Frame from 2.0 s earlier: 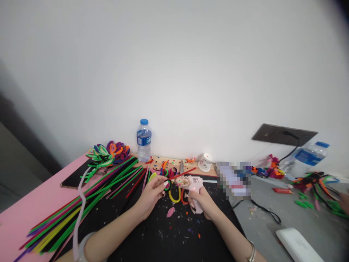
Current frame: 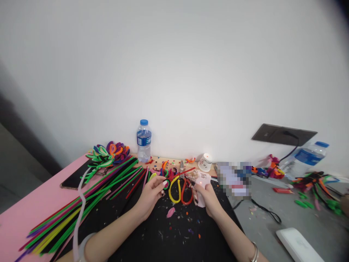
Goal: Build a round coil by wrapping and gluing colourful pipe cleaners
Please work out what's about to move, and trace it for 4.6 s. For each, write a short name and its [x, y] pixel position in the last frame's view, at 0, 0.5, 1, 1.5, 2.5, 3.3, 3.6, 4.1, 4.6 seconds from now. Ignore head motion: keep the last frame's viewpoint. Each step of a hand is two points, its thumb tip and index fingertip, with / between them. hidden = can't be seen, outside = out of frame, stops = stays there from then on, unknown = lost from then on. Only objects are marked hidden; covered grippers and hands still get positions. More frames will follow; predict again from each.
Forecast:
pink hot glue gun: [201, 183] [197, 179] [194, 184] [201, 186] stops
right hand: [192, 183]/[195, 191] [204, 186]/[202, 177] [199, 184]/[199, 171] [199, 185]/[193, 187] [182, 211]/[178, 216] [182, 210]/[176, 213] [181, 210]/[173, 214] stops

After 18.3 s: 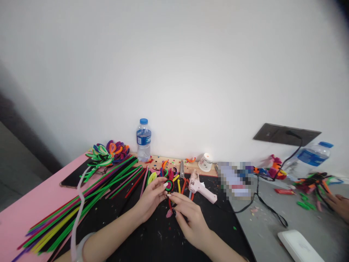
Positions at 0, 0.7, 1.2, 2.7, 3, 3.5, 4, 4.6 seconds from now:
round pipe cleaner coil with red tail: [169, 186] [169, 185] [169, 185] [171, 188] [172, 190] [173, 195] [175, 199] [175, 202]
left hand: [167, 185]/[166, 180] [167, 185]/[166, 180] [167, 185]/[166, 180] [170, 187]/[168, 182] [172, 190]/[171, 184] [175, 194]/[173, 187] [177, 199]/[175, 192] [178, 204]/[176, 196]
right hand: [178, 211]/[171, 218] [178, 211]/[170, 217] [178, 210]/[170, 217] [184, 200]/[179, 193] [186, 198]/[181, 192] [187, 196]/[181, 192] [187, 194]/[182, 194] [187, 193]/[184, 198]

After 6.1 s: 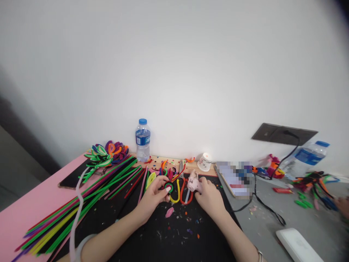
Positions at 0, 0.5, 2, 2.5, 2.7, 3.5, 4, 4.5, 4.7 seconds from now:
left hand: [171, 187]/[169, 183] [170, 186]/[167, 180] [170, 186]/[168, 182] [169, 185]/[167, 181] [169, 185]/[166, 180] [167, 183]/[164, 179] stops
right hand: [201, 193]/[199, 185] [192, 185]/[191, 185] [190, 187]/[189, 193] [190, 187]/[189, 192] [190, 187]/[189, 193] [189, 187]/[190, 193] [188, 188]/[189, 193] stops

